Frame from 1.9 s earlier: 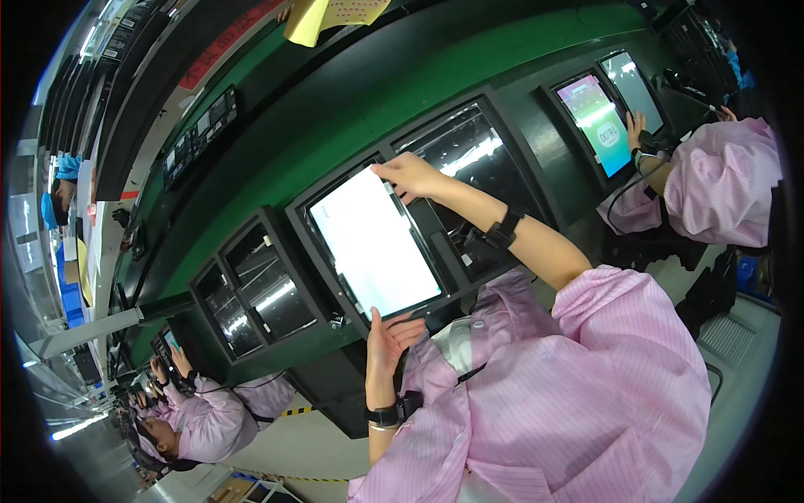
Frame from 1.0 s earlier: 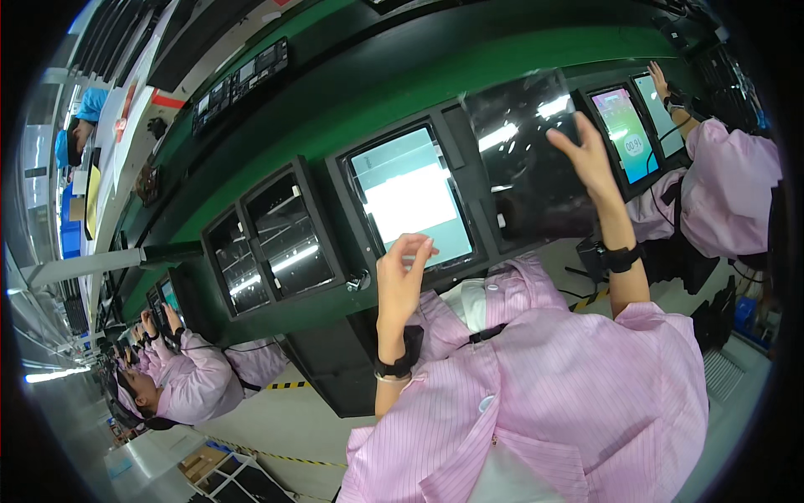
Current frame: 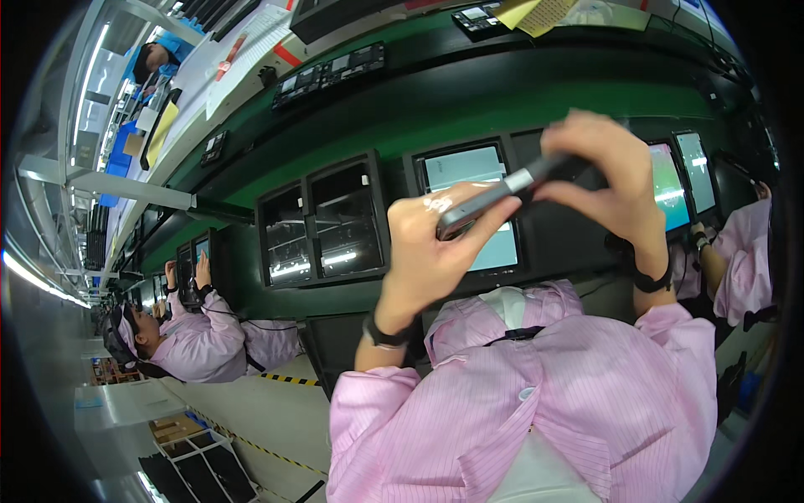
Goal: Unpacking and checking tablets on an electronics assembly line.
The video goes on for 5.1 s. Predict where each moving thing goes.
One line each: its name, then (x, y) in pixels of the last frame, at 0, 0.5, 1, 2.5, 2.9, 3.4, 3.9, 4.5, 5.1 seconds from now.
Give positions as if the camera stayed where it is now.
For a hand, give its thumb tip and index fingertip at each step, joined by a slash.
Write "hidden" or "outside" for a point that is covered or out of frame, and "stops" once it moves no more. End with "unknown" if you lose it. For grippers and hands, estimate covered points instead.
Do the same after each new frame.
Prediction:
grey tablet in clear film: (515, 186) (524, 160) (526, 175) (561, 216) (559, 217) (558, 218) (557, 219) (556, 225) (573, 213)
left hand: (500, 211)/(489, 187) (437, 245)/(482, 218) (444, 279)/(485, 238) (536, 222)/(524, 185) (540, 246)/(513, 195) (533, 241)/(512, 195) (539, 254)/(512, 197) (513, 239)/(516, 206) (507, 321)/(497, 229)
right hand: (561, 181)/(566, 133) (572, 120)/(563, 120) (569, 125)/(559, 121) (589, 197)/(589, 200) (592, 204)/(581, 196) (592, 205)/(583, 197) (591, 206)/(584, 198) (591, 208)/(588, 200) (637, 192)/(634, 152)

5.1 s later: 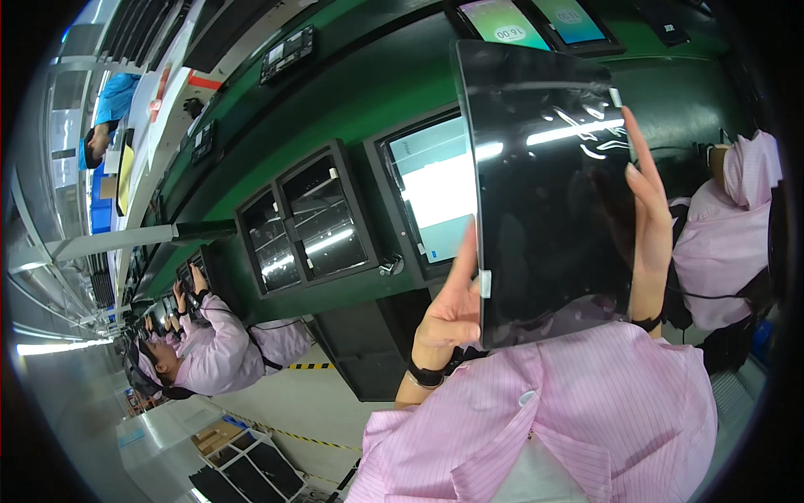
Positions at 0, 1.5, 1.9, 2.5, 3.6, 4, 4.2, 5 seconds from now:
grey tablet in clear film: (553, 195) (524, 180) (483, 197) (568, 206) (552, 244) (518, 260) (519, 249) (314, 224)
left hand: (478, 334)/(464, 225) (383, 267)/(434, 209) (313, 147)/(347, 177) (380, 218)/(413, 245) (521, 419)/(508, 381) (485, 143)/(503, 185) (494, 119)/(499, 171) (160, 243)/(217, 221)
right hand: (631, 169)/(624, 113) (604, 149)/(590, 113) (565, 161)/(554, 117) (464, 94)/(491, 169) (517, 75)/(510, 143) (492, 93)/(490, 157) (480, 98)/(465, 145) (502, 239)/(498, 199)

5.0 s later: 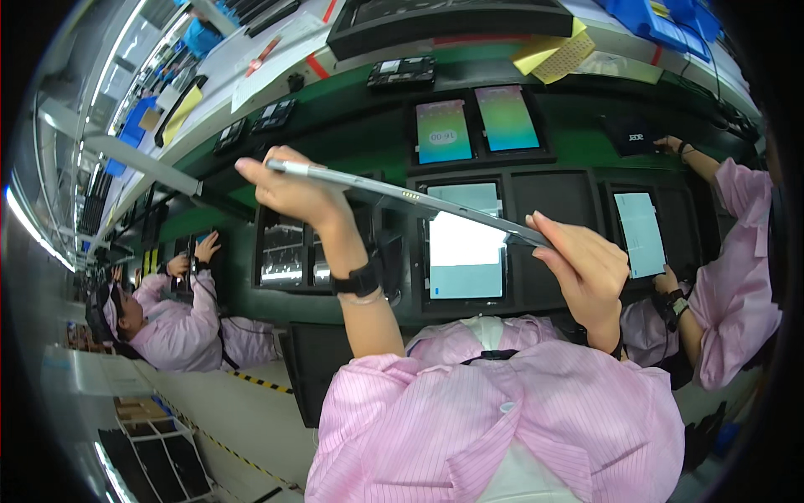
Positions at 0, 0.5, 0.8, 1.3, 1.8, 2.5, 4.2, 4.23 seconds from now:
grey tablet in clear film: (408, 197) (454, 226) (464, 249) (400, 270) (392, 265) (420, 218) (563, 216) (566, 218)
left hand: (240, 164)/(301, 174) (297, 122)/(352, 158) (321, 108)/(371, 157) (304, 169)/(312, 165) (276, 136)/(309, 163) (322, 180)/(330, 187) (380, 301)/(387, 301) (377, 301)/(381, 299)
right hand: (532, 249)/(540, 214) (523, 181)/(511, 191) (512, 169)/(501, 182) (480, 106)/(482, 132) (497, 101)/(488, 121) (539, 252)/(504, 234) (603, 170)/(585, 177) (601, 168)/(585, 177)

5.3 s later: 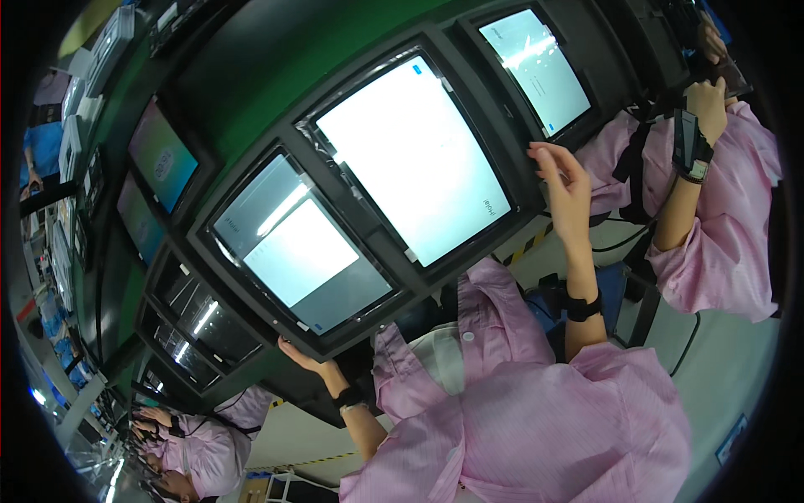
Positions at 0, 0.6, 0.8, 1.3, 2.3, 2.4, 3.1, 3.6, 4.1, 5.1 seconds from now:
grey tablet with white dialog on screen: (299, 245) (274, 267) (208, 240) (106, 257) hidden hidden (115, 445) stops
grey tablet in clear film: (415, 160) (420, 158) (359, 111) (127, 191) (110, 423) stops
black two-slot foam tray: (348, 207) (335, 219) (262, 188) (100, 252) hidden hidden (111, 425) stops
grey tablet in clear film: hidden hidden hidden (301, 242) (301, 242) (301, 242) (301, 242) (311, 226) (284, 322) (270, 380)
left hand: (288, 343)/(283, 328) (289, 346)/(284, 349) (230, 313)/(231, 312) (122, 282)/(118, 284) (369, 355)/(361, 344) (354, 347)/(341, 336) (289, 316)/(291, 307) (285, 348)/(288, 335) (307, 427)/(314, 386) (364, 455)/(268, 442)
right hand: (542, 154)/(535, 147) (534, 148)/(538, 138) (501, 99)/(506, 91) (166, 130)/(164, 111) (365, 221)/(351, 180) (355, 223)/(340, 181) (345, 215)/(336, 171) (320, 190)/(334, 170) (309, 205)/(309, 200) (289, 250)/(290, 232)

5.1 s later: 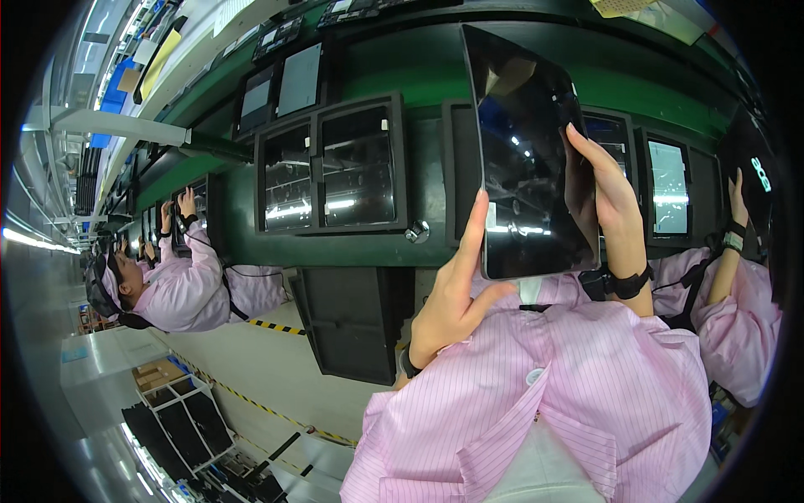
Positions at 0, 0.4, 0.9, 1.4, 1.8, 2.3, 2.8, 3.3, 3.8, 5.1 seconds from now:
grey tablet in clear film: (530, 163) (534, 164) (546, 158) (545, 162) (530, 177) (536, 195) (636, 215) (625, 206) (628, 197) (590, 221)
left hand: (514, 285)/(480, 200) (514, 293)/(479, 209) (512, 297)/(479, 212) (480, 287)/(466, 216) (412, 180)/(434, 150) (385, 151)/(418, 160) (540, 189)/(551, 222) (458, 178)/(484, 207) (470, 114)/(496, 157) (620, 43)/(613, 86)
right hand: (573, 130)/(566, 129) (577, 130)/(569, 131) (589, 126)/(568, 126) (597, 130)/(579, 125) (611, 152)/(589, 140) (606, 168)/(589, 156) (545, 98)/(562, 161) (546, 74)/(577, 152) (560, 61)/(568, 120) (560, 74)/(523, 101)

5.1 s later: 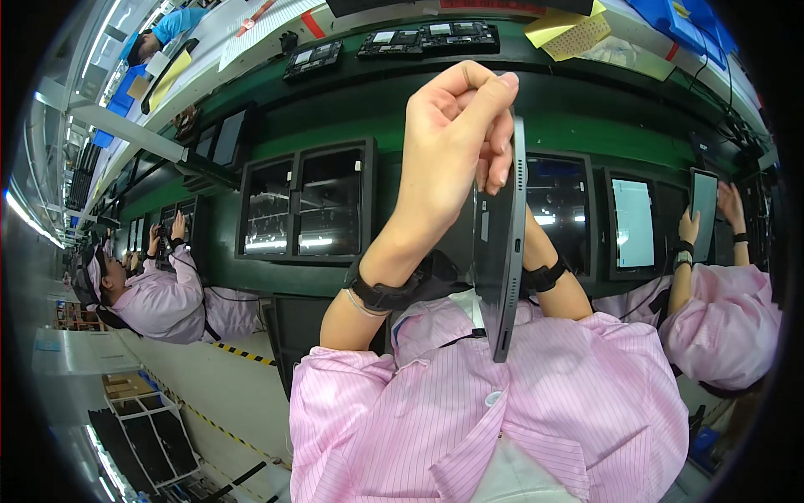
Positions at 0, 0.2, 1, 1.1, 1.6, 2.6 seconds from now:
grey tablet in clear film: (505, 239) (501, 235) (446, 155) (404, 167) (383, 199) (376, 256)
left hand: (506, 78)/(501, 115) (504, 76)/(496, 111) (268, 157)/(335, 144) (226, 164)/(292, 155) (234, 142)/(269, 157) (229, 151)/(248, 160)
right hand: (493, 116)/(459, 142) (493, 116)/(456, 142) (439, 157)/(460, 152) (455, 199)/(462, 162) (523, 200)/(515, 196) (468, 67)/(461, 81)

